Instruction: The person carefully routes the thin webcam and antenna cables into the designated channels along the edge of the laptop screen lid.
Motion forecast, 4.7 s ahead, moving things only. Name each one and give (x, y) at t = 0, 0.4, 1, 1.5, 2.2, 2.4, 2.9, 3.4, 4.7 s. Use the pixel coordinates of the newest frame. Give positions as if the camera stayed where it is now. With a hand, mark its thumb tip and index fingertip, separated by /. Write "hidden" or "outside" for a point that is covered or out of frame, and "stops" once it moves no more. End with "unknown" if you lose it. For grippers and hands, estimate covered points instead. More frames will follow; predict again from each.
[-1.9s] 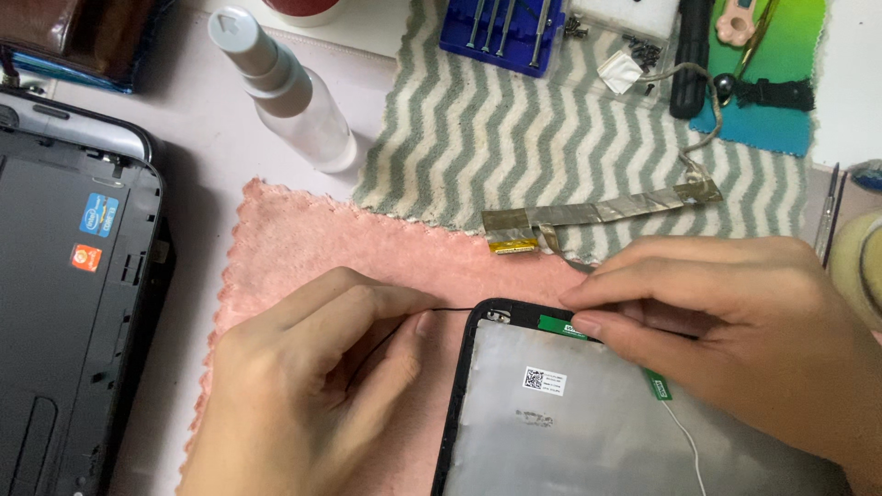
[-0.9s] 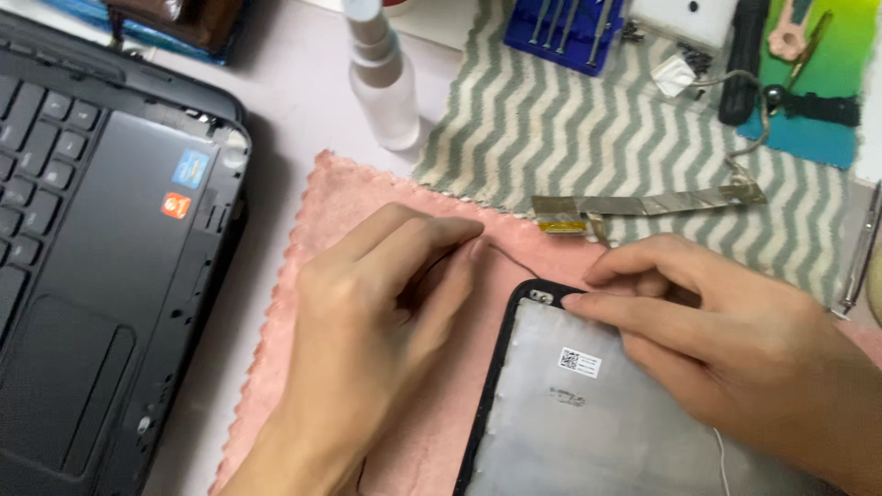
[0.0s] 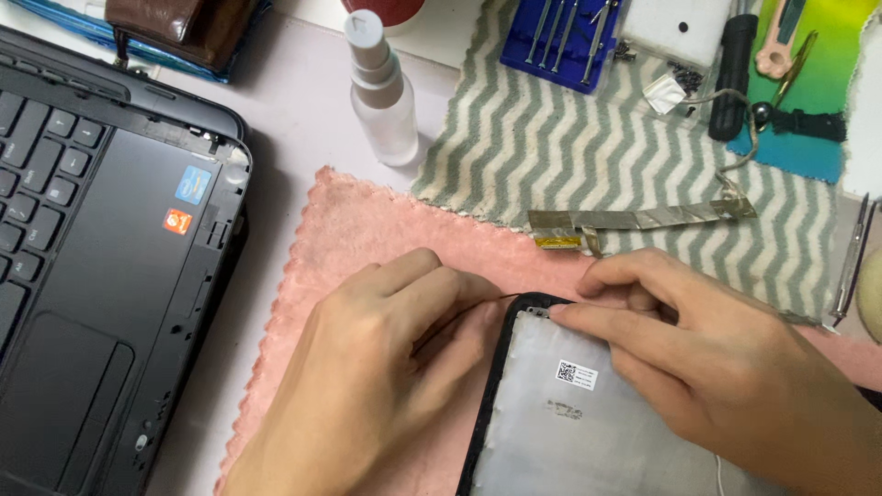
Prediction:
thin black antenna cable: (475, 304) (451, 338) (452, 344) (452, 345) (458, 349) (457, 349) (456, 360) (459, 374) (462, 374)
left hand: (490, 318)/(499, 316) (496, 333)/(494, 338) (500, 342)/(493, 346) (496, 343)/(491, 345) (490, 343)/(504, 325) (492, 345)/(505, 324) (489, 348)/(495, 338) (494, 364)/(508, 356) (505, 367)/(500, 399)
right hand: (625, 343)/(559, 324) (623, 341)/(561, 325) (616, 341)/(550, 309) (613, 342)/(552, 309) (605, 331)/(560, 304) (587, 338)/(548, 315) (587, 340)/(545, 316) (586, 341)/(546, 319) (604, 329)/(539, 316)

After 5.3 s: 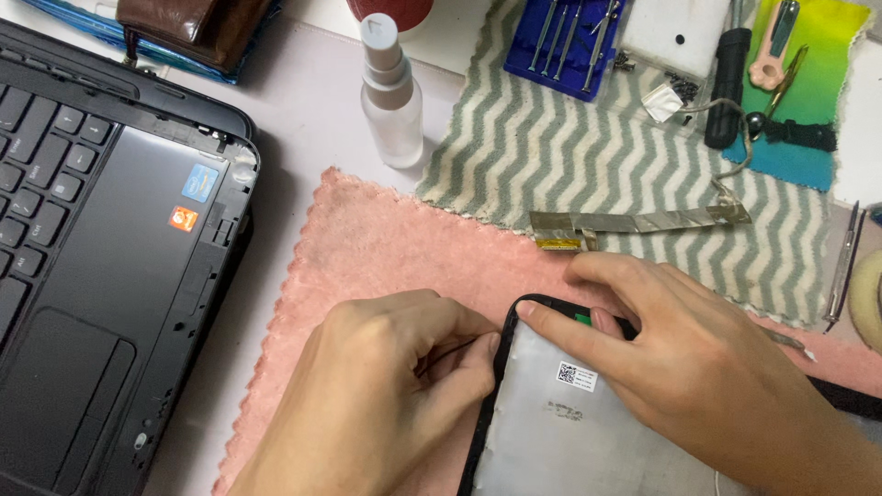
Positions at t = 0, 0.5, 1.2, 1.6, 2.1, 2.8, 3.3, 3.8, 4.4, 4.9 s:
thin black antenna cable: (449, 351) (451, 359) (451, 358) (454, 356) (452, 357) (453, 357) (453, 356) (454, 359) (469, 378) (473, 369)
left hand: (485, 356)/(479, 374) (486, 364)/(457, 388) (482, 365)/(472, 379) (482, 364)/(472, 380) (487, 364)/(474, 380) (479, 362)/(465, 386) (477, 370)/(475, 384) (484, 369)/(479, 388) (499, 388)/(466, 405) (493, 384)/(466, 412)
right hand: (593, 332)/(526, 305) (609, 326)/(555, 308) (605, 326)/(547, 313) (607, 323)/(546, 314) (614, 317)/(581, 290) (617, 340)/(582, 324) (615, 343)/(581, 330) (597, 363)/(571, 338) (570, 365)/(530, 339) (544, 381)/(509, 350)

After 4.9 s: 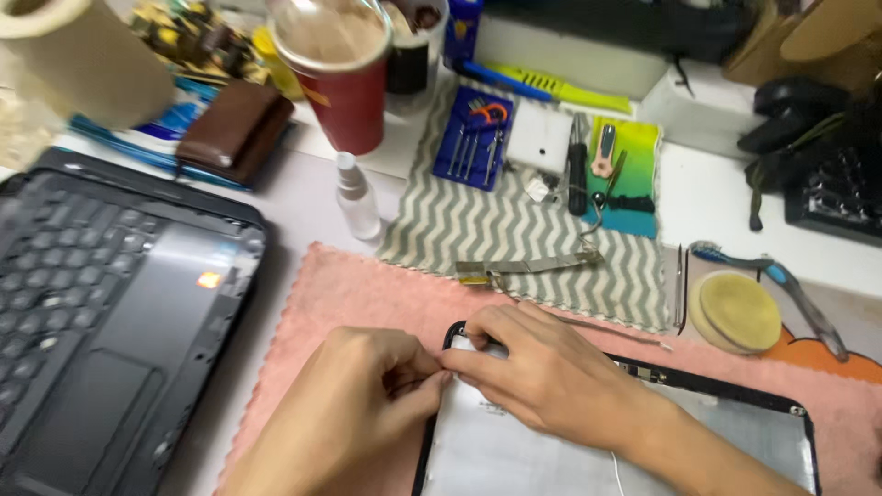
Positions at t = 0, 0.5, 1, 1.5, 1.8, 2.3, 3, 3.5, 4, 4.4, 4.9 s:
thin black antenna cable: (418, 379) (407, 420) (416, 454) (401, 458) (390, 451) (411, 446) (409, 439) hidden hidden hidden hidden
small silver precision screwdriver: (679, 288) (679, 288) (679, 288) (679, 288) (679, 288) (679, 288) (679, 288) (679, 288) (679, 288) (668, 307) (602, 302)
left hand: (434, 390)/(413, 412) (434, 435)/(438, 435) (444, 461)/(447, 447) (429, 452)/(433, 443) (417, 449)/(418, 458) (422, 460)/(416, 467) (415, 458)/(410, 465) (407, 436)/(413, 437) unknown
right hand: (468, 380)/(441, 360) (471, 392)/(446, 377) (466, 392)/(449, 378) (471, 389)/(441, 379) (473, 384)/(438, 376) (466, 392)/(443, 381) (462, 389)/(445, 381) (475, 378)/(448, 376) (726, 282)/(710, 276) (711, 279)/(725, 314) (696, 279)/(706, 289)

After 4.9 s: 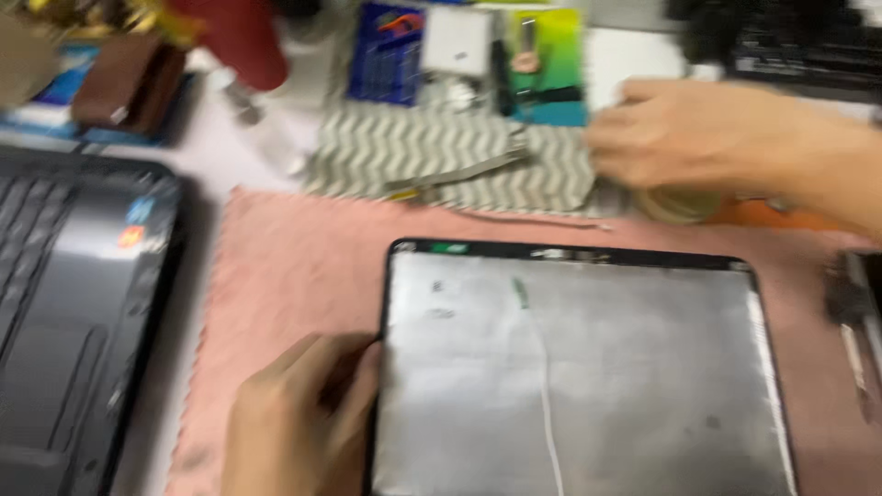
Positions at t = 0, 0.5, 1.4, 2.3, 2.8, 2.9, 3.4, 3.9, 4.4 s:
small silver precision screwdriver: (526, 203) (412, 204) (412, 250) (401, 266) (398, 275) (402, 269) (401, 270) (401, 274) (424, 230)
left hand: (374, 363)/(377, 357) (364, 371)/(363, 378) (359, 365)/(353, 381) stops
right hand: (623, 167)/(634, 176) (401, 247)/(393, 217) (392, 276)/(394, 257) (380, 288)/(379, 277) (374, 294)/(372, 286) (380, 288)/(378, 279) (378, 291)/(378, 280) (373, 292)/(373, 287) (397, 251)/(402, 241)

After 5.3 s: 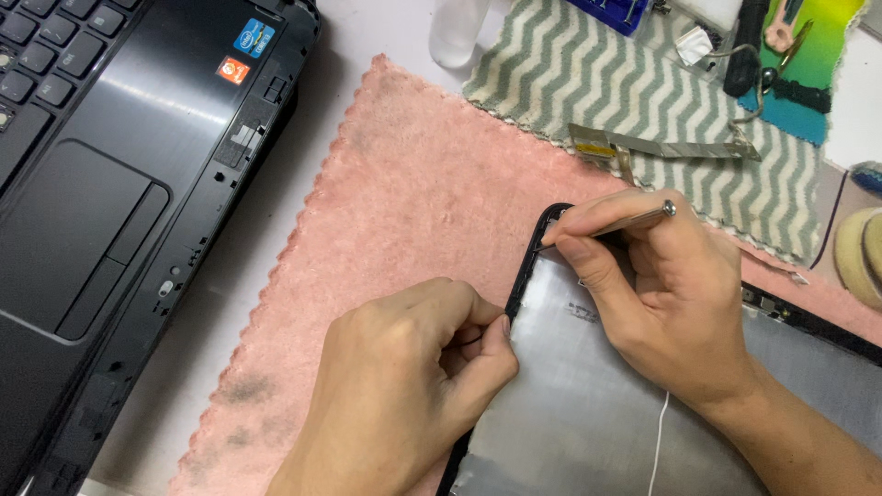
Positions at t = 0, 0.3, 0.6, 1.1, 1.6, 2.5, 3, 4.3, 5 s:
small silver precision screwdriver: (609, 226) (607, 230) (603, 236) (601, 245) (645, 211) (627, 211) (616, 239) (592, 278) (590, 270)
left hand: (492, 344)/(482, 359) (494, 345)/(483, 359) (494, 344)/(480, 361) (492, 345)/(482, 361) (490, 348)/(479, 363) (490, 349)/(480, 363) (491, 348)/(481, 363) (491, 344)/(483, 358) (494, 340)/(513, 326)
right hand: (568, 244)/(575, 232) (564, 248)/(568, 236) (561, 255)/(570, 243) (556, 261)/(569, 250) (601, 218)/(618, 205) (588, 221)/(589, 199) (576, 249)/(576, 237) (554, 291)/(551, 281) (555, 285)/(550, 277)

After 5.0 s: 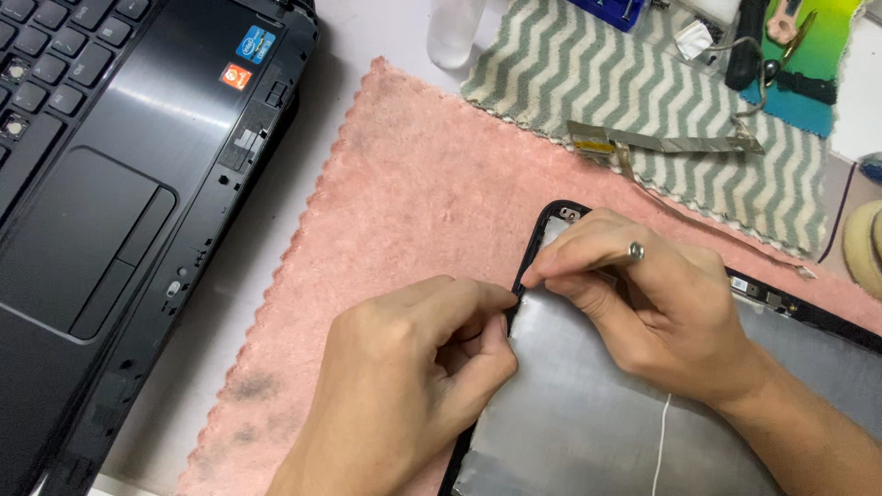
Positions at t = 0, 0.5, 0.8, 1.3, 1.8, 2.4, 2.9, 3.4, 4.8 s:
thin black antenna cable: (475, 335) (520, 287) (520, 288) (516, 295) (495, 319) (499, 337) (476, 359) (470, 375) (460, 372)
small silver precision screwdriver: (588, 267) (603, 248) (602, 245) (630, 212) (612, 220) (592, 227) (594, 234) (588, 239) (596, 239)
left hand: (494, 338)/(513, 324) (494, 349)/(485, 349) (493, 351)/(482, 356) (486, 352)/(465, 378) (483, 356)/(474, 356) (473, 370)/(452, 378) (455, 403)/(429, 415) (448, 420)/(435, 425) (431, 421)/(416, 427)
right hand: (554, 283)/(549, 275) (565, 267)/(563, 261) (558, 264)/(563, 255) (588, 234)/(591, 226) (595, 236)/(569, 240) (572, 259)/(557, 246) (577, 263)/(562, 262) stops

